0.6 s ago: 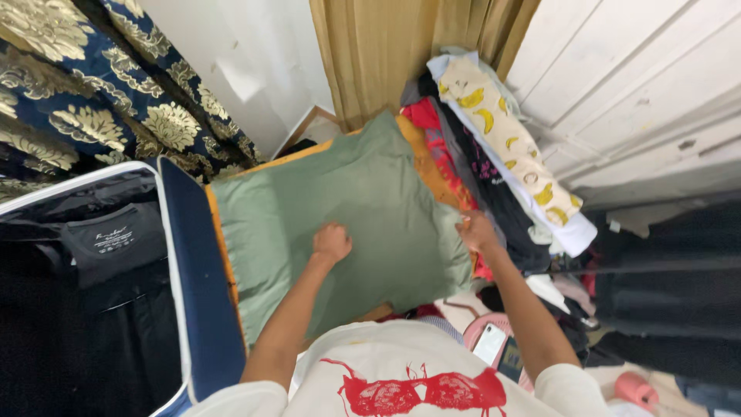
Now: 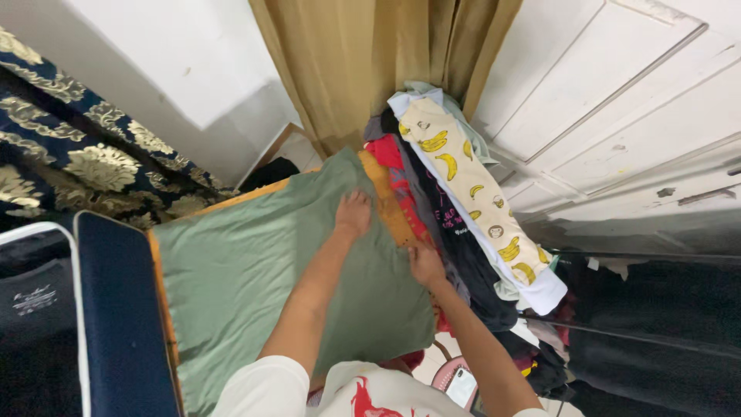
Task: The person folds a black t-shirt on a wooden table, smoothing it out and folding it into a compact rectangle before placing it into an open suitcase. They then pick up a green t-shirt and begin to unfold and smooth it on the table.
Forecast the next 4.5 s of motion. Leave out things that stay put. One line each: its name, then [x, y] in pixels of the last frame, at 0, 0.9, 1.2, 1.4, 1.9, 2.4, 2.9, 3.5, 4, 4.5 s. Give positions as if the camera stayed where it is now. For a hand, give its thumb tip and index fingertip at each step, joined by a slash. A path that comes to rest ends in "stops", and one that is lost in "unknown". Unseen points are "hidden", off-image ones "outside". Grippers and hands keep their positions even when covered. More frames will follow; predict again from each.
left hand: [367, 218]/[367, 202] [360, 202]/[361, 197] [347, 224]/[351, 218] [350, 217]/[353, 213] [372, 219]/[373, 192] [298, 311]/[282, 290] [235, 384]/[198, 369] [231, 394]/[185, 382] [230, 392]/[184, 382] [303, 348]/[277, 323]
right hand: [409, 247]/[413, 245] [413, 251]/[423, 247] [414, 253]/[414, 245] [416, 254]/[415, 244] [413, 267]/[415, 241] [402, 283]/[401, 260] [372, 315]/[377, 287] [270, 363]/[269, 330] [355, 317]/[362, 284] [380, 305]/[391, 274]

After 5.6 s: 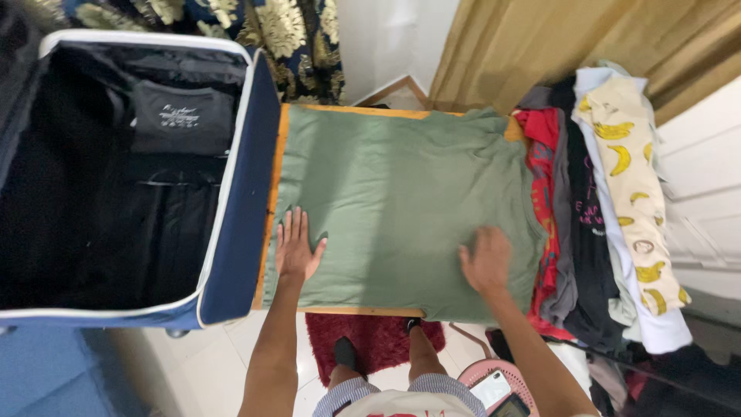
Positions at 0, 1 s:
right hand: [463, 250]/[480, 230] [471, 225]/[477, 195]

